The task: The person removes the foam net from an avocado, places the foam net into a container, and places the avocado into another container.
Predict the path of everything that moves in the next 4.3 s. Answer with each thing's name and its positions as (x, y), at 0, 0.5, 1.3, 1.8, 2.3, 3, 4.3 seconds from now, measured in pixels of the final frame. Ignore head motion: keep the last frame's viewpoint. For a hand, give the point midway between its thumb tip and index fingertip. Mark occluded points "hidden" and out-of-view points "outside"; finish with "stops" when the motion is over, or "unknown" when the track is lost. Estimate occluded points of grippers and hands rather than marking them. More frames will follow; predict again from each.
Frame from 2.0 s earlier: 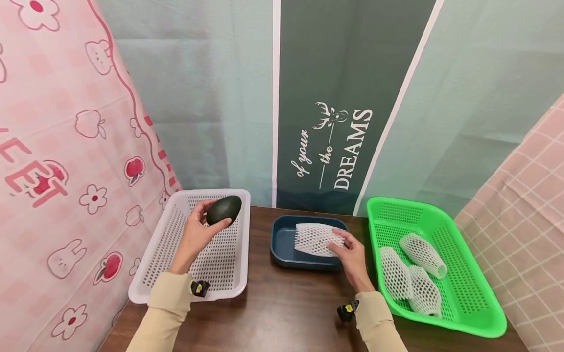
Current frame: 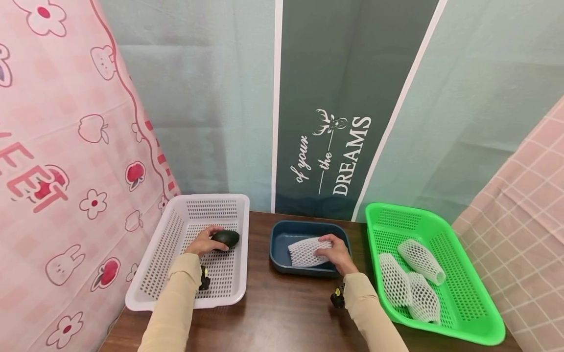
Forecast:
left hand: (229, 243) (229, 243) (229, 238) (228, 235) (228, 232) (226, 212) (248, 206)
right hand: (324, 250) (322, 254) (321, 254) (320, 254) (323, 242) (323, 234) (353, 225)

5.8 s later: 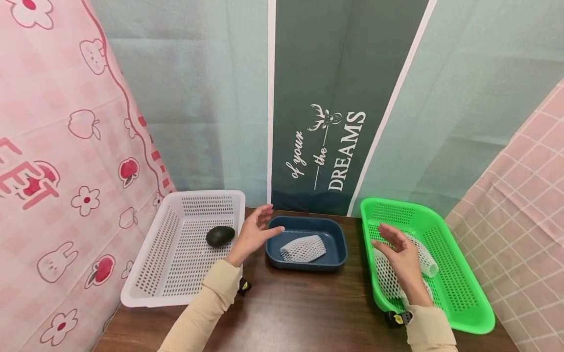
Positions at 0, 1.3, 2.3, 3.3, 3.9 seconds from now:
left hand: (283, 218) (306, 238) (329, 252) (349, 268) (366, 278)
right hand: (385, 235) (394, 246) (408, 252) (431, 263) (433, 270)

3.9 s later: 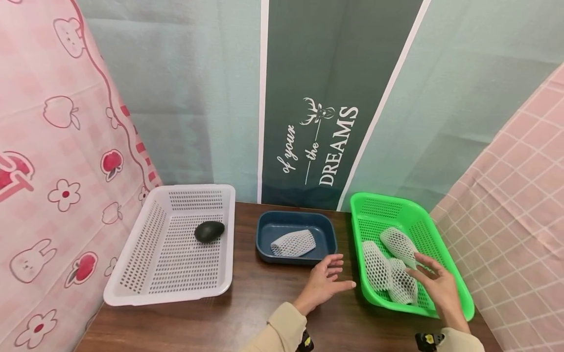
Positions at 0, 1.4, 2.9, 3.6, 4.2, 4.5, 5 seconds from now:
dark green avocado: (401, 283) (401, 283) (402, 280) (404, 278) (406, 277) stops
left hand: (356, 272) (371, 278) (379, 280) (381, 281) (382, 280) (381, 279) (377, 275)
right hand: (420, 263) (416, 272) (411, 281) (412, 279) (413, 275) (416, 273) (418, 272)

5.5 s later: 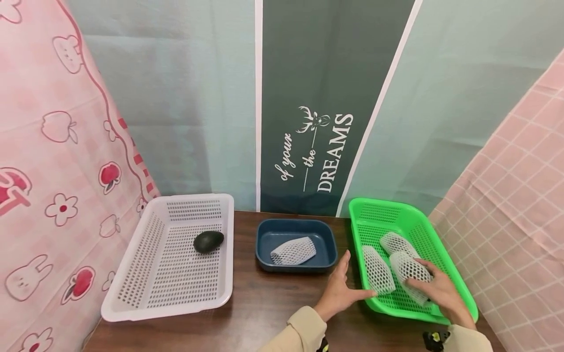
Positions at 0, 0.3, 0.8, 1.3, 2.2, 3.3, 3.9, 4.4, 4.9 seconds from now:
white foam net: (411, 277) (410, 272) (408, 267) (406, 263) (382, 268) (357, 275) (350, 273) (344, 268) (329, 265)
dark green avocado: (412, 275) (411, 270) (409, 265) (407, 262) (384, 268) (360, 276) (352, 273) (344, 267) (329, 264)
left hand: (368, 272) (361, 268) (352, 258) (350, 258) (348, 259) (349, 261) (348, 265) (339, 262) (324, 262)
right hand: (420, 272) (420, 269) (416, 265) (412, 261) (387, 268) (364, 276) (359, 275) (361, 269) (355, 269)

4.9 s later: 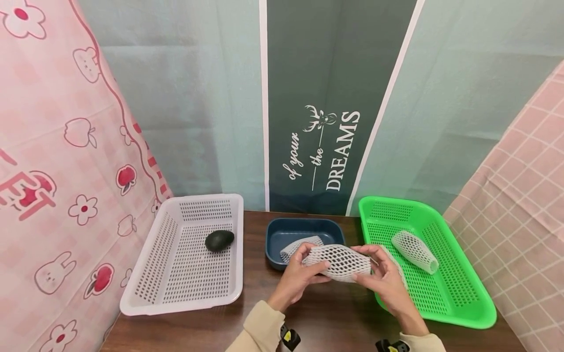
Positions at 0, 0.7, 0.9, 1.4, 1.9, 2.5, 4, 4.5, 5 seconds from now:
white foam net: (337, 263) (322, 269) (317, 273) (309, 287) (304, 294) (300, 296) stops
dark green avocado: (337, 262) (322, 268) (317, 272) (309, 286) (304, 293) (300, 295) (301, 297) (299, 300) (290, 300)
left hand: (332, 260) (317, 266) (313, 272) (304, 287) (299, 296) (294, 297) (291, 298) (294, 303) (286, 302)
right hand: (363, 267) (345, 274) (342, 278) (332, 292) (326, 298) (322, 299) (325, 301) (324, 301) (329, 306)

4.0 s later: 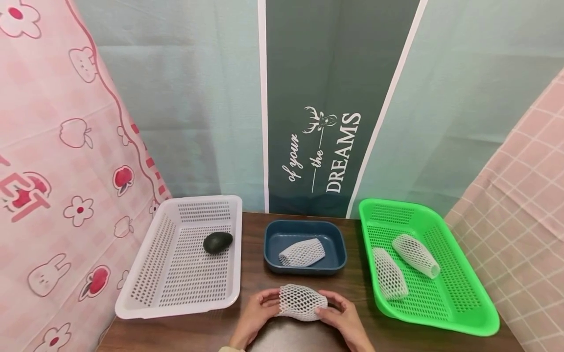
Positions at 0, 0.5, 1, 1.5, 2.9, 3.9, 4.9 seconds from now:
white foam net: (302, 302) (303, 305) (300, 304) (309, 303) (333, 255) (324, 242) (315, 243)
dark green avocado: (300, 301) (297, 304) (288, 304) (282, 301) (266, 278) (217, 259) (214, 249)
left hand: (289, 302) (292, 307) (284, 306) (289, 306) (271, 279) (220, 263) (218, 254)
right hand: (324, 305) (323, 306) (327, 311) (340, 309) (361, 253) (341, 241) (331, 241)

